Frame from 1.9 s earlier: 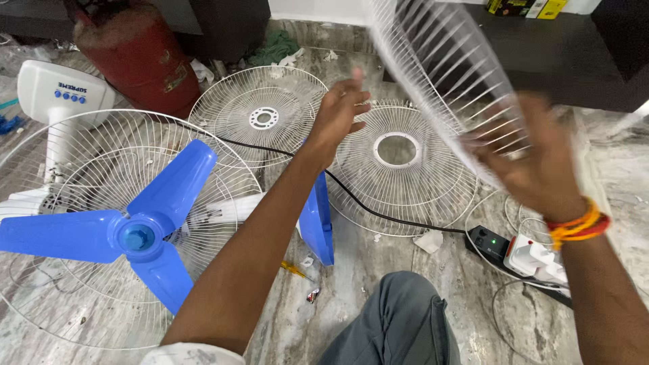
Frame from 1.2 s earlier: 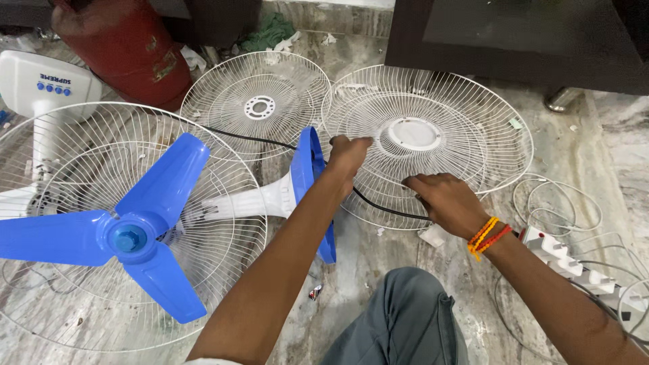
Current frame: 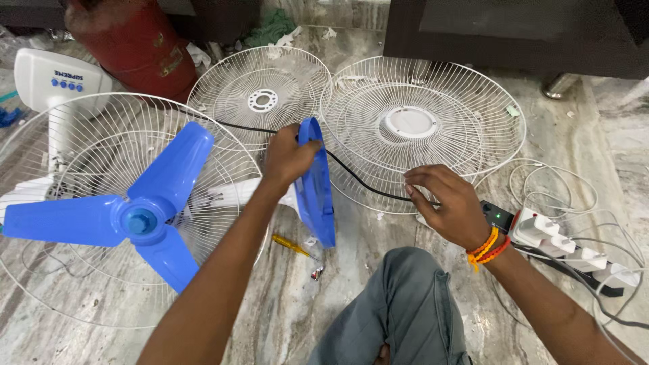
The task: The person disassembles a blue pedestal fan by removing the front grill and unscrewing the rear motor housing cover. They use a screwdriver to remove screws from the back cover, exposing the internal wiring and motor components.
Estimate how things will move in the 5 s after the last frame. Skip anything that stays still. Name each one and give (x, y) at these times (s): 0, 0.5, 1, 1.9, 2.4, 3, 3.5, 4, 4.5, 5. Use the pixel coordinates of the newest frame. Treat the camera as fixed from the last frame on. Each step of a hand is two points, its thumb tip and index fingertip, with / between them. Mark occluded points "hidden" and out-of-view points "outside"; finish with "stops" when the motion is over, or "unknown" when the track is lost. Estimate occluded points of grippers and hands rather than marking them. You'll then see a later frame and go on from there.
blue and white fan with three blue blades: (147, 219) (137, 216) (131, 220) (141, 220) (131, 216) (131, 217) (137, 214) (127, 224) (125, 228) (145, 227)
yellow screwdriver: (292, 246) (292, 246) (292, 246) (292, 246) (293, 249) (326, 207) (318, 222) (298, 222) (288, 214) (301, 195)
left hand: (316, 147)/(309, 145) (272, 156)/(278, 135) (252, 169)/(260, 135) (188, 178)/(208, 136) (97, 180)/(132, 144) (192, 160)/(205, 122) (291, 143)/(280, 124) (278, 139)/(259, 123) (17, 267)/outside (11, 296)/outside
right hand: (409, 191)/(409, 182) (412, 205)/(411, 196) (410, 210)/(408, 202) (368, 237)/(364, 230) (310, 257)/(304, 251) (335, 223)/(336, 214) (293, 224)/(298, 223) (283, 230)/(297, 222) (286, 221)/(308, 219) (303, 203)/(322, 196)

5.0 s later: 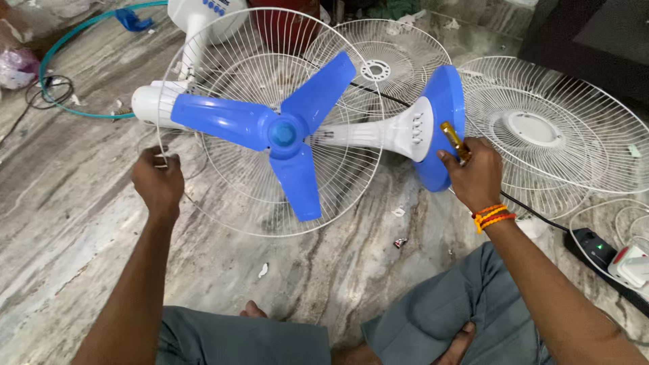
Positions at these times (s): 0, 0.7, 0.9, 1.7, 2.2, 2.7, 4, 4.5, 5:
yellow screwdriver: (455, 142) (365, 145) (306, 157) (260, 155) (264, 152) (263, 149) (246, 145) stops
left hand: (174, 157)/(165, 152) (174, 177)/(153, 168) (242, 171)/(247, 167) (271, 157)/(274, 156) (275, 157)/(275, 150) (273, 155)/(274, 148) (265, 134)/(260, 137) stops
right hand: (440, 155)/(461, 154) (372, 162)/(370, 147) (313, 171)/(315, 163) (275, 139)/(291, 130) (280, 135)/(296, 131) (283, 138)/(295, 132) (280, 142)/(287, 130) (284, 145)/(293, 135) (278, 139)/(294, 137)

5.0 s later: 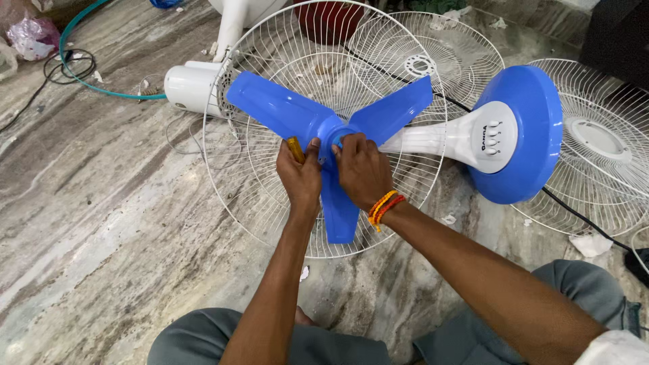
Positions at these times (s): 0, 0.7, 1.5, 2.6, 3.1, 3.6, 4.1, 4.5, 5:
yellow screwdriver: (296, 151) (306, 161) (304, 160) (306, 159) (299, 157) (365, 186) (436, 218) stops
left hand: (318, 139)/(310, 141) (323, 146)/(316, 154) (321, 143)/(317, 149) (322, 144)/(318, 148) (317, 142)/(312, 143) (364, 195)/(365, 205) (359, 161)/(327, 148) (349, 163)/(321, 151) (359, 139)/(356, 129)
right hand: (332, 148)/(348, 147) (340, 138)/(350, 140) (334, 125)/(351, 130) (339, 129)/(349, 134) (328, 142)/(344, 137) (380, 242)/(375, 240) (418, 210)/(431, 210) (335, 152)/(356, 136) (354, 173)/(362, 190)

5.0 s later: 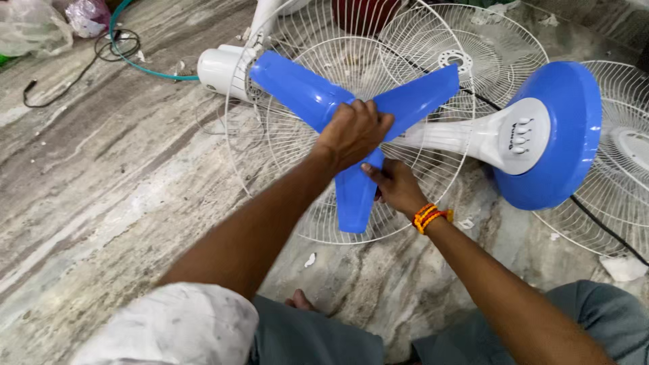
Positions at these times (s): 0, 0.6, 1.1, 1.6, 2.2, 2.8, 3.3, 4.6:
left hand: (372, 130)/(370, 119) (370, 128)/(348, 134) (371, 129)/(345, 138) (374, 122)/(347, 134) (375, 118)/(345, 131) (379, 121)/(349, 121) (365, 143)/(328, 137) (328, 123)/(342, 145)
right hand: (364, 165)/(371, 184) (365, 165)/(371, 173) (357, 171)/(361, 188) (351, 167)/(361, 185) (356, 168)/(359, 175) (349, 165)/(356, 183) (358, 164)/(364, 174) (343, 121)/(359, 126)

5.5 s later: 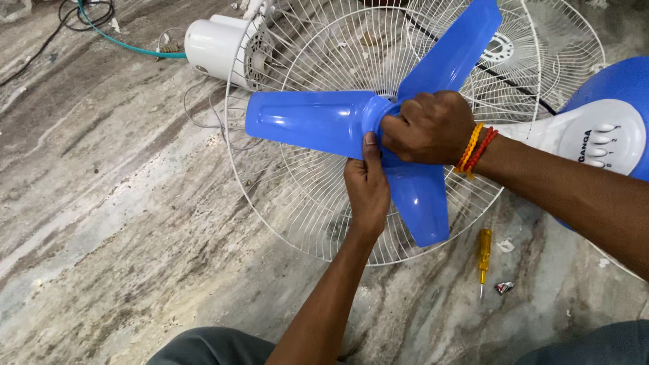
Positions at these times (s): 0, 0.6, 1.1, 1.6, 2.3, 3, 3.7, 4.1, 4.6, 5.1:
blue and white fan with three blue blades: (405, 129) (406, 132) (403, 135) (408, 141) (408, 140) (416, 159) (415, 142) (405, 135) (405, 134) (412, 137)
left hand: (369, 136)/(389, 157) (371, 123)/(377, 142) (397, 94)/(374, 117) (398, 101)/(378, 124) (374, 135)/(381, 138) (417, 163)/(396, 151) (386, 166)/(383, 163) (367, 148)/(376, 170) (374, 144)/(384, 168) (380, 146)/(389, 168)
right hand: (386, 125)/(410, 131) (384, 143)/(412, 137) (376, 145)/(417, 129) (390, 129)/(413, 139) (437, 156)/(441, 162) (443, 196)/(435, 197) (404, 144)/(432, 139) (384, 120)/(409, 135) (389, 132)/(408, 138) (393, 144)/(418, 146)

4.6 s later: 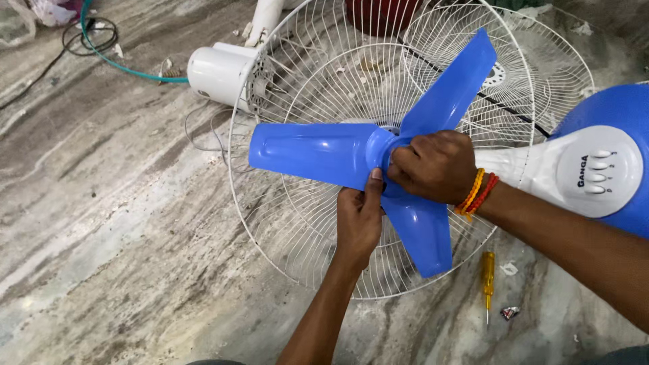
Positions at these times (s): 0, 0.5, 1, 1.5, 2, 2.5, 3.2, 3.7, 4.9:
blue and white fan with three blue blades: (408, 160) (415, 164) (410, 162) (405, 160) (414, 164) (415, 156) (416, 189) (416, 189) (416, 171)
left hand: (377, 171)/(387, 193) (383, 172)/(393, 194) (378, 178)/(396, 179) (379, 172)/(394, 177) (385, 169)/(389, 189) (377, 158)/(385, 163) (464, 287)/(453, 266) (495, 294)/(463, 246) (415, 160)/(379, 176)
right hand: (391, 158)/(410, 164) (396, 170)/(421, 172) (398, 135)/(415, 143) (393, 149)/(413, 161) (397, 165)/(421, 166) (398, 162)/(418, 160) (629, 280)/(494, 265) (522, 320)/(462, 260) (465, 179)/(475, 160)

